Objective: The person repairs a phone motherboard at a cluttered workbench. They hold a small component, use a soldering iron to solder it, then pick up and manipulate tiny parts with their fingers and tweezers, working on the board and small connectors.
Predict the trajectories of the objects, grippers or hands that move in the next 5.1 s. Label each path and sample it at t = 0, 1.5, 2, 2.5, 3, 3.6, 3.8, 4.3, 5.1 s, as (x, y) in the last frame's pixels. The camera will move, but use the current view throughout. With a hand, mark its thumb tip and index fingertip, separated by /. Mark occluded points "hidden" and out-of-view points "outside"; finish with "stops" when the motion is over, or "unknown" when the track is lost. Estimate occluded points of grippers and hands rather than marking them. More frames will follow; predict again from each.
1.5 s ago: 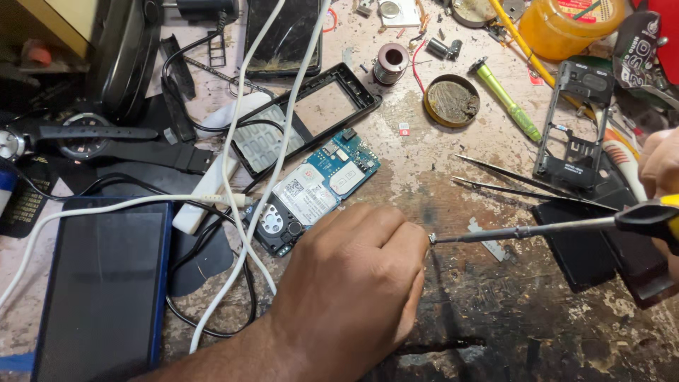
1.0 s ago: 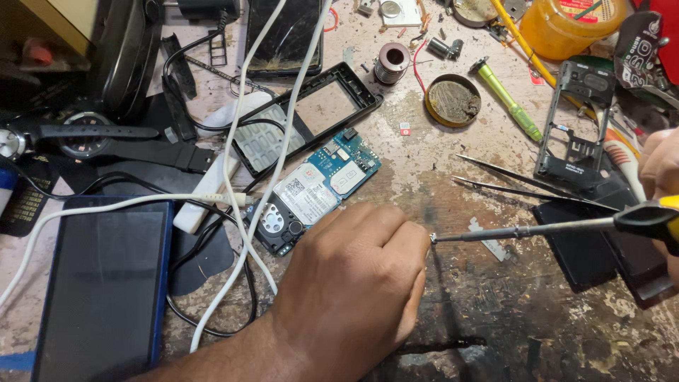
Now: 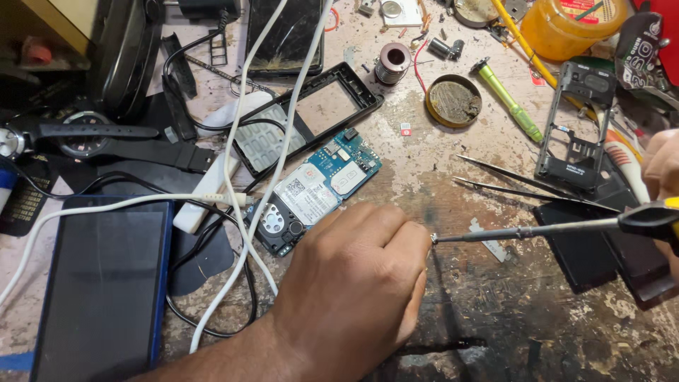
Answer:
yellow-handled soldering iron: (607, 223) (606, 222) (608, 222) outside outside outside outside stops
left hand: (418, 267)/(412, 256) (414, 268)/(406, 260) (415, 268)/(409, 258) (412, 267)/(406, 258) (417, 248)/(416, 215) (434, 253)/(418, 187) (418, 247)/(420, 182) (411, 248)/(421, 181) (403, 240)/(397, 227)
right hand: (631, 193)/(651, 199) (622, 203)/(638, 197) (630, 185)/(648, 195) unknown

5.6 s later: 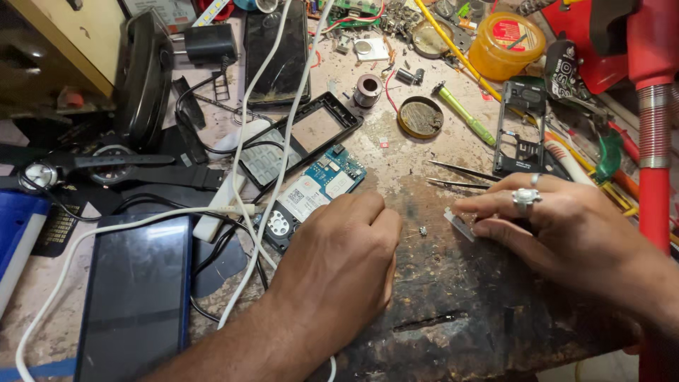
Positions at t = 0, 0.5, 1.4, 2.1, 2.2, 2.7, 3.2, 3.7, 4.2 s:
small razor blade piece: (459, 225) (460, 226) (508, 311) (468, 274) (459, 266) (417, 240) (415, 242) (413, 242) (462, 212)
left hand: (385, 244)/(379, 245) (384, 251)/(381, 245) (381, 244)/(377, 243) (385, 240)/(383, 242) (383, 245)/(383, 243) (388, 252)/(389, 246) (392, 251)/(395, 244) (384, 250)/(387, 245) (368, 203)/(379, 135)
right hand: (480, 232)/(459, 206) (472, 242)/(445, 207) (539, 374)/(511, 326) (475, 289)/(468, 250) (464, 274)/(474, 240) (434, 252)/(439, 233) (429, 251)/(433, 232) (426, 252)/(432, 232) (473, 223)/(475, 213)

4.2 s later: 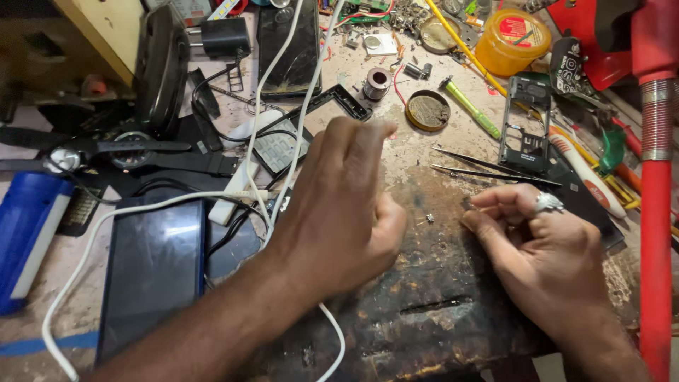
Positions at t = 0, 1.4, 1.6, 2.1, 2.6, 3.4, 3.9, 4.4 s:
tiny metal connector: (430, 218) (422, 216) (422, 214) hidden hidden (445, 229) (438, 233) (451, 230)
left hand: (374, 196)/(387, 129) (407, 195)/(409, 173) (405, 202)/(403, 182) (428, 221)/(420, 218) (426, 216)/(427, 225) (432, 224)/(433, 241) (428, 230)/(423, 248) (415, 221)/(412, 242)
right hand: (476, 218)/(479, 208) (435, 222)/(424, 205) (433, 219)/(427, 206) (440, 232)/(438, 220) (436, 250)/(445, 210) (446, 243)/(452, 216) (439, 244)/(446, 224) (453, 243)/(457, 220)

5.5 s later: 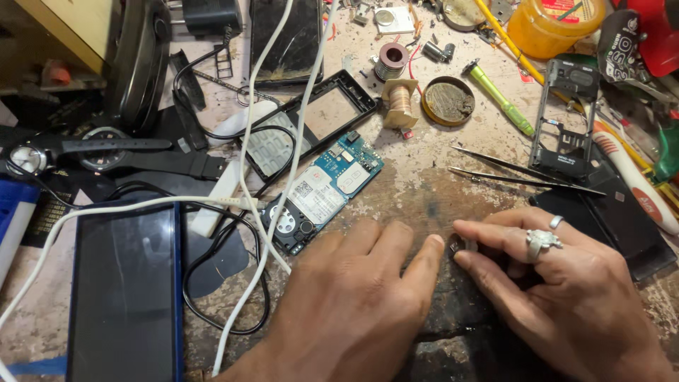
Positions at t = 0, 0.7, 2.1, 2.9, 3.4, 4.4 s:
tiny metal connector: (455, 245) hidden hidden hidden (441, 242) (441, 242)
small razor blade piece: (470, 245) hidden hidden hidden hidden (480, 231)
left hand: (410, 287)/(428, 237) (408, 273)/(418, 195) (395, 258)/(411, 192) (409, 269)/(419, 221) (414, 281)/(419, 250) (415, 277)/(426, 220)
right hand: (469, 263)/(465, 227) (463, 255)/(465, 234) (458, 241)/(457, 224) (457, 255)/(454, 236) (473, 254)/(471, 234) (482, 251)/(484, 230)

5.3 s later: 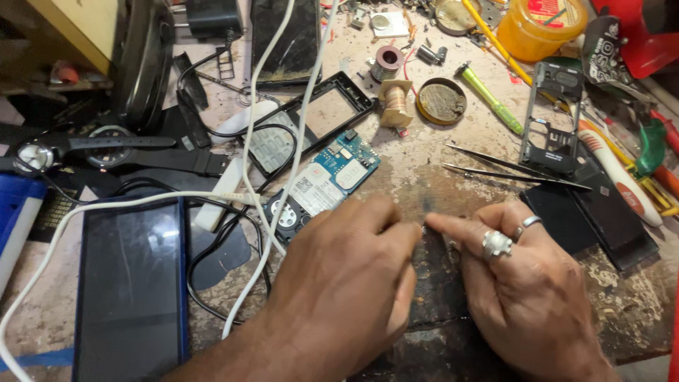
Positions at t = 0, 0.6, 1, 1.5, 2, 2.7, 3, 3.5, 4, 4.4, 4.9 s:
tiny metal connector: (422, 227) (437, 233) (447, 238) (461, 244) (463, 248) (443, 238) (441, 239) (443, 244) stops
small razor blade piece: (478, 223) (480, 220) (477, 222) (473, 227) (480, 227) (487, 230) (477, 236) (457, 248) stops
left hand: (405, 268)/(411, 232) (418, 238)/(411, 238) (437, 240)/(429, 239) (454, 247)/(456, 253) (452, 249)/(459, 250) (439, 242)/(439, 248) (436, 242)/(438, 249) (438, 245)/(440, 256) stops
right hand: (471, 243)/(443, 219) (482, 240)/(499, 217) (483, 246)/(479, 223) (466, 259)/(470, 243) (473, 262)/(480, 246) (481, 252)/(505, 232) (475, 259)/(483, 245) (466, 260)/(481, 245) stops

